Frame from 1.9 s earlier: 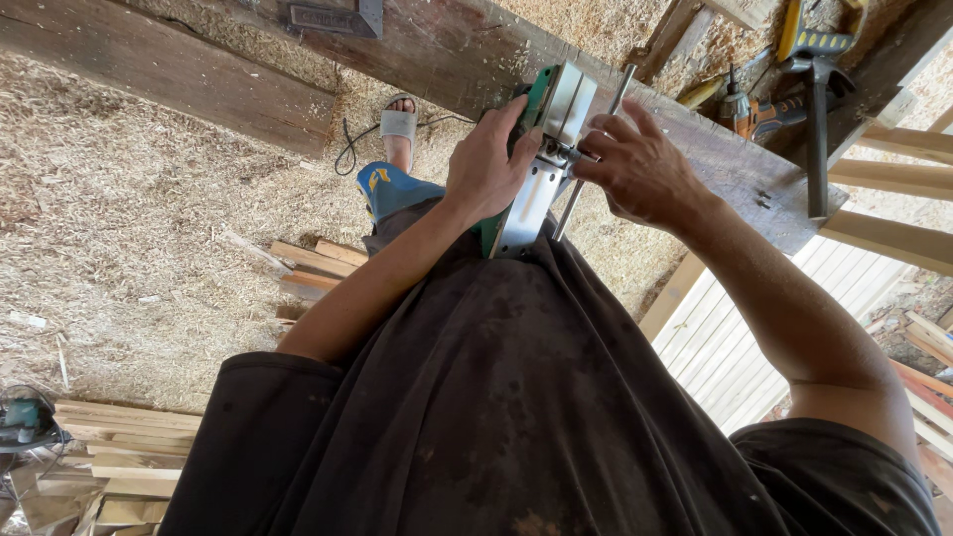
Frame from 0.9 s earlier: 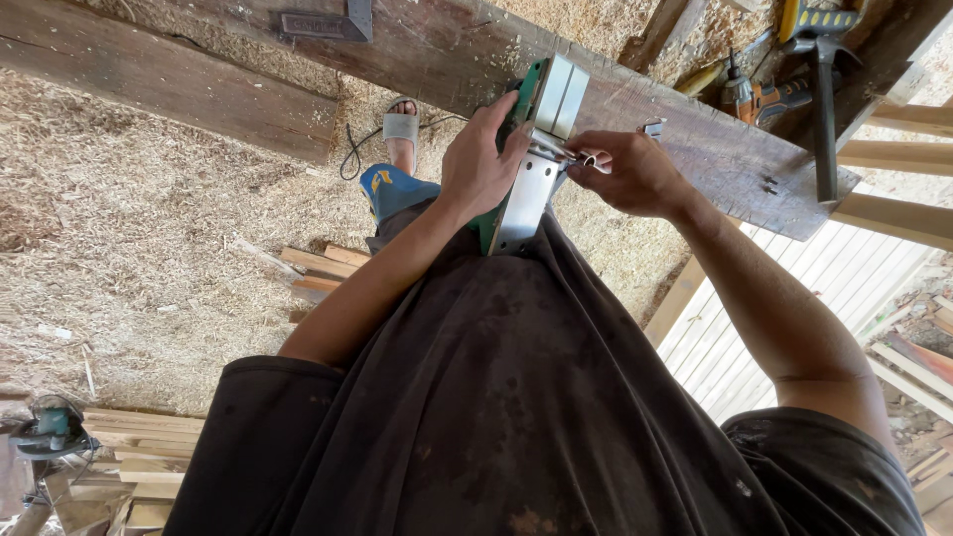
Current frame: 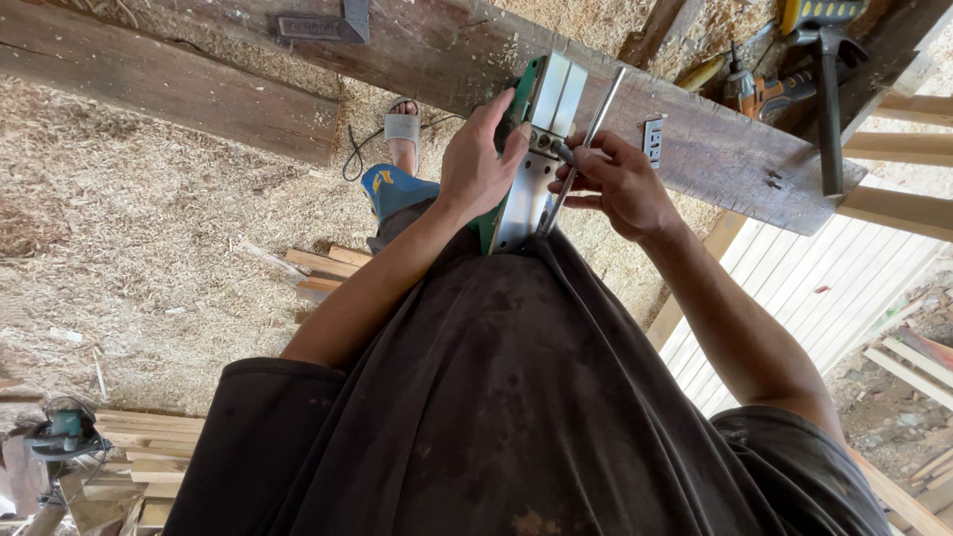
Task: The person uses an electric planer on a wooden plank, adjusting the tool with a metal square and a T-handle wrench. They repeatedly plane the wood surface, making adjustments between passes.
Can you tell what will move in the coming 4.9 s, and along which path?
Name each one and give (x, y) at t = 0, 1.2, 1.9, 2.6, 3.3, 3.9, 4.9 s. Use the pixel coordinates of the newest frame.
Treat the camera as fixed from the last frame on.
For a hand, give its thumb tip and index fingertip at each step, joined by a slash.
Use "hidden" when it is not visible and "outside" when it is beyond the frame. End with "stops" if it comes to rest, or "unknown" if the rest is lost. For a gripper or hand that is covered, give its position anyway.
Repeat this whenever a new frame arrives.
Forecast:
green and silver electric planer: (532, 153) (529, 153) (532, 152) (551, 133) (545, 135) (534, 147) (550, 131)
metal T-handle socket wrench: (579, 153) (576, 137) (573, 149) (578, 116) (575, 124) (576, 144) (586, 136)
left hand: (527, 131)/(507, 89) (528, 127)/(508, 87) (529, 125)/(509, 84) (547, 107)/(524, 68) (557, 100)/(542, 54) (543, 122)/(521, 85) (565, 109)/(537, 70)
right hand: (582, 151)/(570, 146) (557, 151)/(527, 149) (567, 160)/(551, 161) (578, 137)/(556, 137) (566, 139)/(558, 123) (581, 161)/(575, 148) (585, 142)/(582, 129)

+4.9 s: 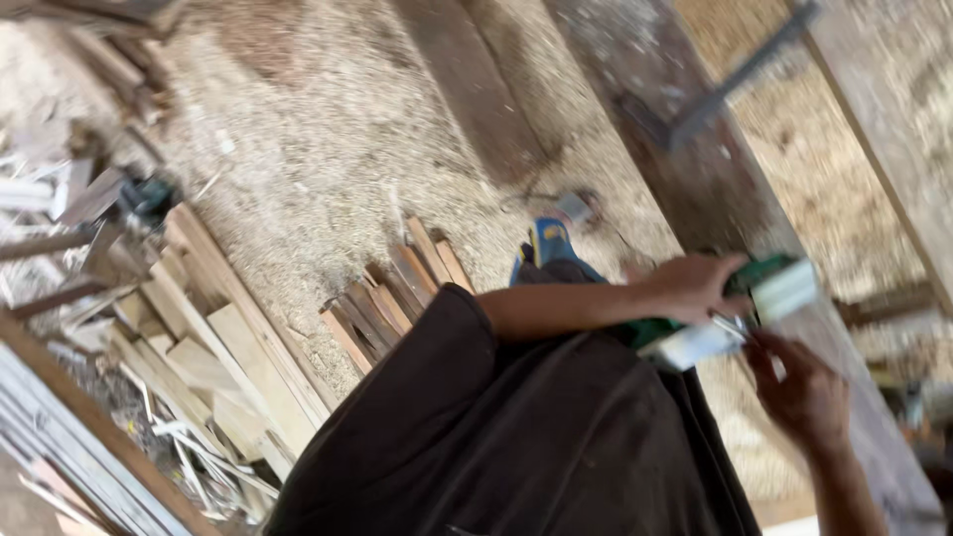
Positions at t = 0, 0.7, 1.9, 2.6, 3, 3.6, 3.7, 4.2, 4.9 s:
green and silver electric planer: (724, 314) (717, 315) (701, 313) (697, 312) (690, 309) (692, 304) (692, 304) (671, 283) (688, 298)
metal T-handle socket wrench: (752, 342) (747, 347) (736, 346) (725, 339) (730, 328) (729, 311) (725, 309) (708, 279) (719, 300)
left hand: (756, 310)/(750, 266) (738, 310)/(740, 270) (726, 309)/(731, 254) (718, 305)/(722, 252) (710, 299)/(718, 252) (707, 289)/(722, 248) (705, 283)/(719, 245) (704, 257)/(712, 243) (705, 275)/(726, 260)
right hand: (748, 346)/(752, 335) (731, 366)/(741, 355) (711, 350)/(716, 340) (697, 331)/(716, 333) (719, 321)/(724, 327) (718, 306)/(730, 301) (712, 310)/(723, 294) (672, 282)/(701, 269) (702, 298)/(722, 288)

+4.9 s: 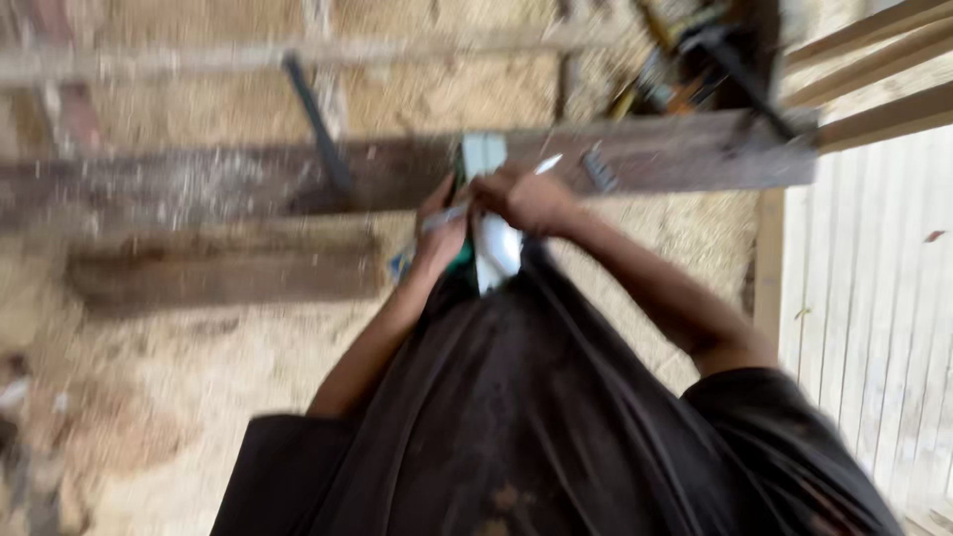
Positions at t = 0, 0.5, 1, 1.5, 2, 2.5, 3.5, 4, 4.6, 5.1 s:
green and silver electric planer: (487, 213) (488, 213) (495, 211) (490, 214) (487, 212) (481, 218) (469, 218) (467, 220) (484, 215) (484, 212)
metal T-handle socket wrench: (488, 195) (507, 186) (504, 190) (515, 194) (486, 181) (481, 188) (602, 168) (664, 157) stops
left hand: (471, 193)/(468, 172) (481, 191)/(455, 163) (485, 196)/(462, 164) (485, 196)/(460, 164) (469, 186)/(469, 176) (462, 189)/(459, 162) (450, 190)/(443, 170) (452, 193)/(443, 170) (466, 192)/(452, 170) (466, 187)/(451, 165)
right hand: (481, 207)/(480, 189) (511, 193)/(516, 183) (511, 194)/(510, 186) (506, 199)/(510, 187) (484, 189)/(489, 184) (465, 205)/(472, 190) (568, 151)/(571, 132) (716, 139)/(740, 128) (589, 147)/(590, 149) (492, 197)/(488, 192)

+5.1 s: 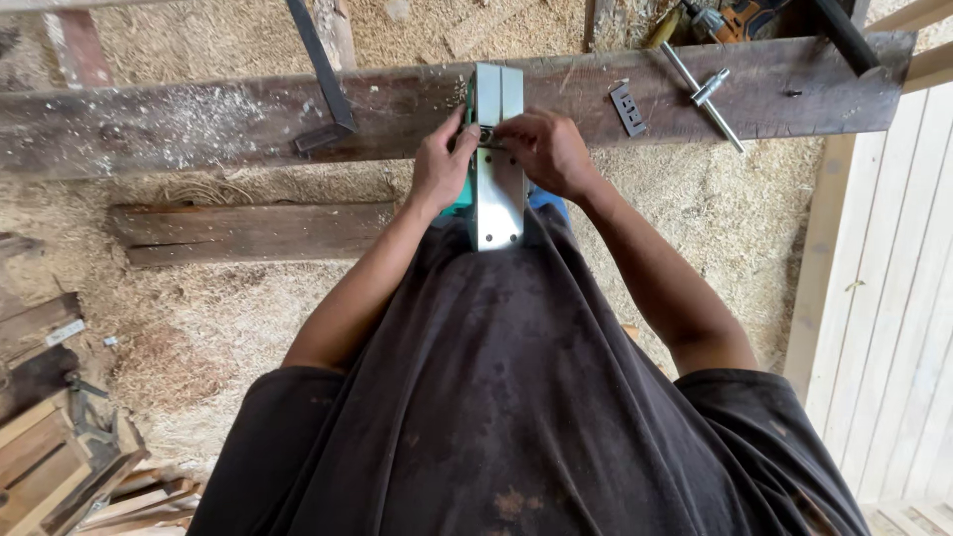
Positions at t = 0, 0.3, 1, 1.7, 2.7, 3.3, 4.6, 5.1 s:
green and silver electric planer: (497, 158) (496, 155) (497, 156) (497, 156) (498, 156) (498, 156) (436, 119) (425, 114)
left hand: (477, 129)/(462, 105) (476, 126)/(467, 101) (477, 126)/(469, 100) (477, 127)/(469, 101) (477, 124)/(468, 100) (479, 122)/(469, 97) (475, 70)/(475, 59) unknown
right hand: (504, 139)/(500, 134) (510, 133)/(505, 127) (508, 130)/(504, 131) (514, 132)/(513, 128) (511, 126)/(512, 130) (506, 122)/(512, 134) (460, 82)/(465, 97) (458, 91)/(467, 87)

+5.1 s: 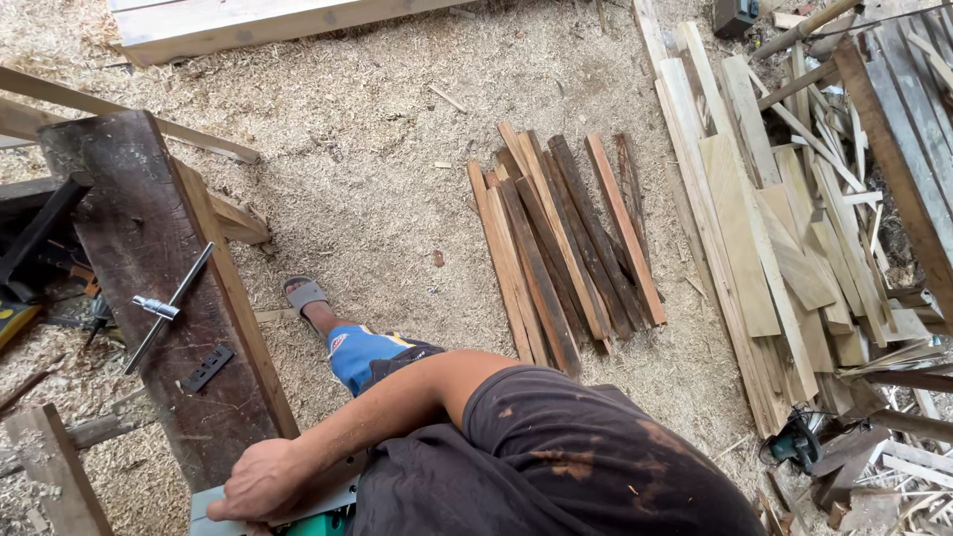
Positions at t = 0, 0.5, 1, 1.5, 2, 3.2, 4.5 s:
green and silver electric planer: (291, 515) (291, 526) (314, 495) (317, 460) (313, 455) (305, 448) (307, 470)
right hand: (246, 529)/(241, 518) outside/(223, 519) (288, 502)/(267, 502) (283, 493)/(275, 486) (283, 481)/(278, 487) (264, 480)/(265, 457) (205, 377)/(182, 368)

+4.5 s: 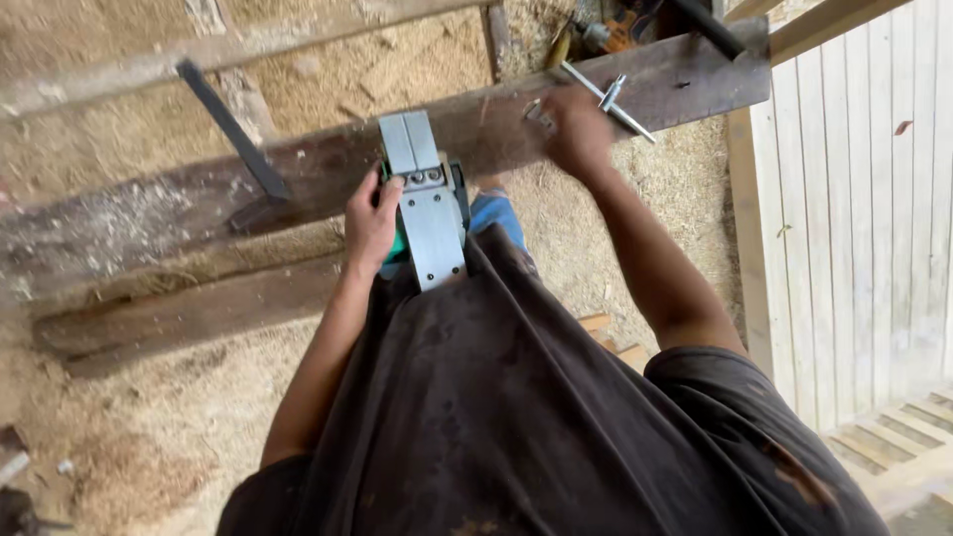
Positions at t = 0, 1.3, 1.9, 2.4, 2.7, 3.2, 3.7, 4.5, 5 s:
green and silver electric planer: (423, 199) (449, 184) (454, 183) (468, 176) (465, 170) stops
metal T-handle socket wrench: (610, 98) (461, 141) (461, 157) (474, 150) (459, 169) (465, 121) (465, 125) (459, 136) (464, 135)
left hand: (399, 182)/(391, 160) (434, 166)/(404, 147) (444, 168)/(409, 142) (477, 153)/(470, 134) (473, 142)/(470, 130) (467, 150)/(464, 118) (442, 128)/(464, 113) (447, 135)/(438, 97) (456, 131)/(467, 120)
right hand: (529, 118)/(544, 101) (498, 150)/(471, 170) (462, 141)/(467, 147) (475, 123)/(479, 139) (465, 136)/(461, 105) (473, 104)/(488, 95) (471, 100)/(503, 128) (469, 135)/(469, 102) (476, 119)/(496, 124)

